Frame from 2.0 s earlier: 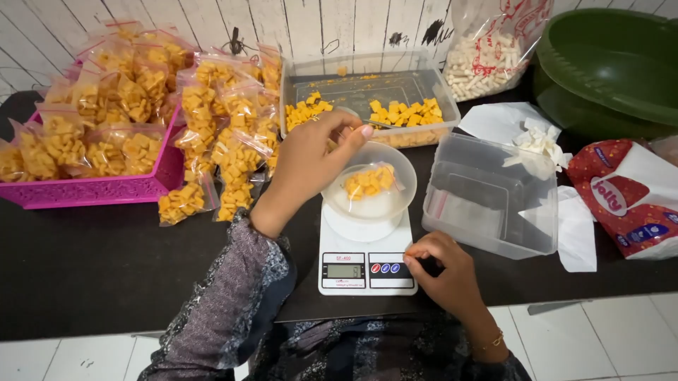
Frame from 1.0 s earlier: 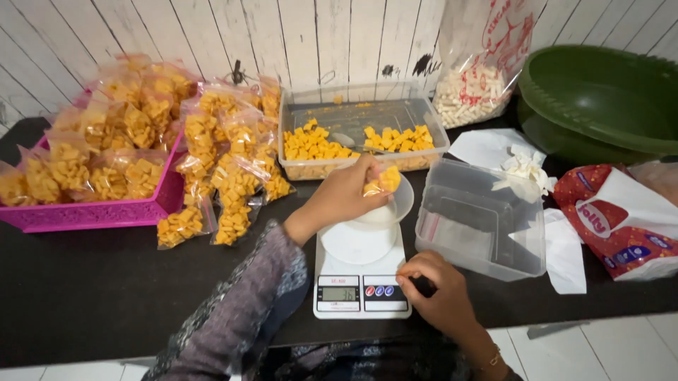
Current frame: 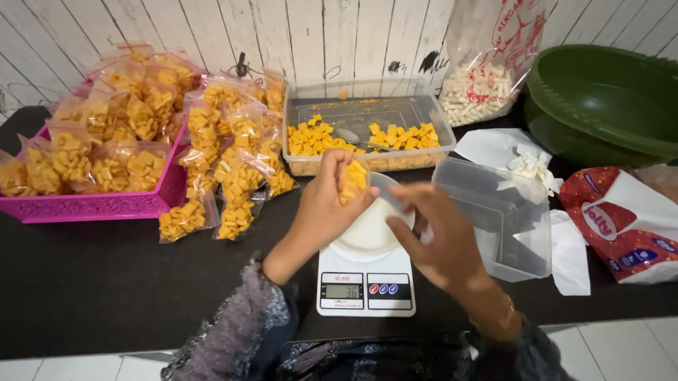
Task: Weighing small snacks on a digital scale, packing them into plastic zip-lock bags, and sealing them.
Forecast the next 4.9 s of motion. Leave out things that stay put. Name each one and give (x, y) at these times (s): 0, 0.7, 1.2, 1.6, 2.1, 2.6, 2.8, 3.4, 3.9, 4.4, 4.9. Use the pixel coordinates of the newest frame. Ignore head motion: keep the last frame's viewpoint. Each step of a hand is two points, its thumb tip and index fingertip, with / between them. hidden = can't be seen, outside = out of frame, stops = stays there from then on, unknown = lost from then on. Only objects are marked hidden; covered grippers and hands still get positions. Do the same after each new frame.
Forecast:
small zip-lock snack bag: (354, 181) (362, 203) (358, 206) (336, 153) (231, 147) (235, 150) hidden hidden hidden hidden hidden
small zip-lock snack bag: hidden hidden hidden hidden hidden hidden hidden (451, 237) (465, 229) (486, 204) (493, 182)
left hand: (380, 193)/(353, 160) (366, 185)/(369, 176) (364, 183)/(362, 181) (255, 181)/(255, 162) (236, 189)/(246, 182) (240, 240)/(246, 236) (300, 208)/(304, 200) (436, 224)/(441, 217) (437, 226)/(454, 216) (476, 193)/(459, 201) (479, 183)/(479, 182)
right hand: (386, 221)/(392, 195) (373, 187)/(373, 180) (366, 195)/(367, 177) (340, 134)/(342, 129) (222, 117)/(224, 124) (378, 137)/(378, 136) (460, 208)/(466, 207) (467, 248)/(471, 243) (488, 235)/(477, 223) (502, 210)/(495, 196) (509, 185)/(505, 181)

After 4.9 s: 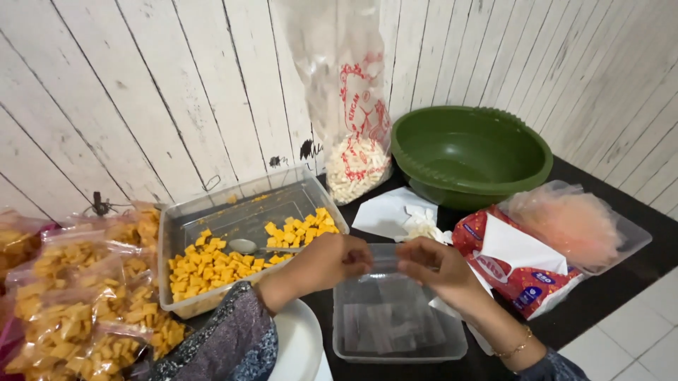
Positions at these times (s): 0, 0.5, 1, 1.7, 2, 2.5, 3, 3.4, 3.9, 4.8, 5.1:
small zip-lock snack bag: (383, 265) (351, 250) (338, 275) (316, 269) (306, 257) (292, 248) (276, 254) (251, 236) (243, 229) (225, 225) (181, 233)
left hand: (371, 270)/(371, 268) (358, 241)/(357, 257) (345, 267)/(340, 276) (312, 264)/(310, 278) (298, 253)/(287, 265) (310, 261)/(287, 228) (281, 248)/(266, 232) (246, 224)/(237, 207) (252, 225)/(245, 212) (246, 230)/(230, 212) (209, 224)/(184, 224)
right hand: (398, 265)/(395, 258) (359, 270)/(361, 269) (346, 277)/(347, 281) (309, 273)/(321, 255) (313, 245)/(317, 250) (305, 235)/(310, 232) (283, 238)/(283, 251) (257, 225)/(254, 232) (221, 230)/(222, 243) (235, 228)/(228, 221) (283, 257)/(287, 251)

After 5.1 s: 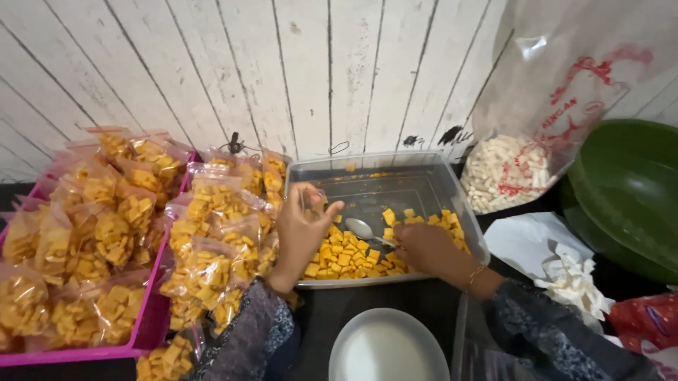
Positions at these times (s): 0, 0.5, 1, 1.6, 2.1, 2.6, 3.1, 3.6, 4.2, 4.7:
metal spoon: (373, 236) (367, 188) (358, 239) (346, 202) (367, 193) (368, 253) (362, 204) (320, 197) (308, 211) (357, 195)
small zip-lock snack bag: (314, 206) (315, 217) (313, 217) (326, 221) (318, 222) (320, 221) (323, 225) (325, 223) (322, 228) (313, 220)
left hand: (343, 205)/(318, 197) (341, 217)/(318, 208) (343, 218)/(314, 204) (349, 231)/(328, 211) (344, 223)/(321, 212) (343, 223)/(321, 208) (338, 227)/(325, 212) (342, 228)/(324, 214) (341, 223)/(316, 218) (339, 220)/(305, 209)
right hand: (396, 252)/(400, 245) (397, 201)/(396, 196) (376, 227)/(371, 237) (380, 197)/(389, 200) (405, 188)/(411, 184) (393, 246)/(392, 250) (399, 197)/(415, 200) (370, 191)/(376, 196) (366, 208)/(371, 210) (399, 192)/(405, 192)

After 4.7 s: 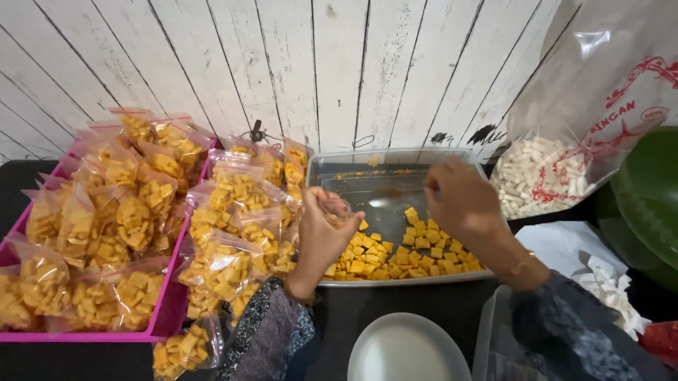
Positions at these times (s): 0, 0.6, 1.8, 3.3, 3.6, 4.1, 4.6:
metal spoon: (397, 194) (395, 245) (388, 215) (387, 232) (397, 230) (381, 194) (374, 202)
small zip-lock snack bag: (337, 215) (336, 218) (336, 215) (331, 211) (334, 211) (343, 215) (349, 223)
left hand: (363, 216)/(329, 202) (357, 217)/(330, 185) (360, 214)/(332, 180) (351, 211)/(324, 178) (352, 212)/(326, 178) (364, 221)/(338, 181) (369, 224)/(349, 187)
right hand: (428, 190)/(435, 191) (410, 242)/(416, 238) (413, 203)/(419, 211) (407, 229)/(410, 234) (428, 226)/(431, 237) (408, 195)/(415, 195) (413, 191)/(415, 194)

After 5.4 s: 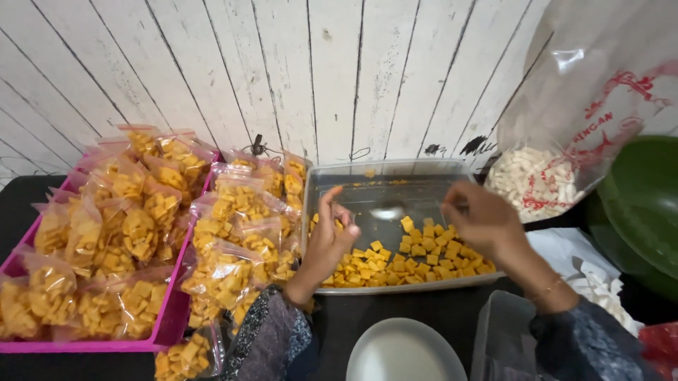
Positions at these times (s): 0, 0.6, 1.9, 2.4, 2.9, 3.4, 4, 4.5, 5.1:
metal spoon: (405, 210) hidden (391, 241) stops
small zip-lock snack bag: (339, 225) (376, 250) (401, 337) (398, 321) (400, 320) (377, 373) (320, 351) (206, 245) (244, 229)
left hand: (360, 228)/(341, 190) (371, 209)/(380, 196) (304, 357)/(316, 336) (305, 361)/(320, 340) (313, 364)/(320, 343) outside (315, 363)/(312, 355) (158, 344)/(162, 309) (224, 331)/(224, 318)
right hand: (442, 214)/(443, 212) (383, 261)/(392, 226) (446, 342)/(450, 345) (427, 321)/(426, 305) (423, 322)/(425, 320) outside (343, 364)/(341, 360) (205, 234)/(208, 234) (248, 218)/(249, 213)

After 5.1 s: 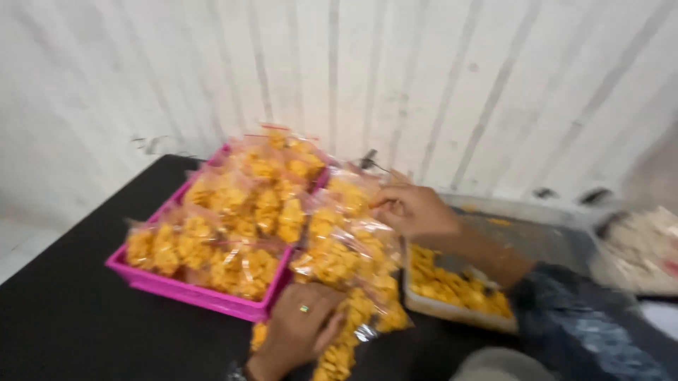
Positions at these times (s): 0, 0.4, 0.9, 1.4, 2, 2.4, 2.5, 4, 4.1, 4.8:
empty clear zip-lock bag: hidden hidden outside outside outside outside (630, 376) (501, 244) (498, 246) hidden
left hand: (342, 310)/(343, 298) (405, 355)/(415, 333) outside outside outside (641, 380)/(622, 327) (631, 377)/(611, 322) (511, 244)/(520, 215) (498, 241)/(513, 217) (507, 252)/(524, 230)
right hand: (374, 213)/(372, 210) outside outside outside outside outside outside (496, 238)/(494, 239) (495, 241)/(495, 241) (498, 250)/(496, 249)

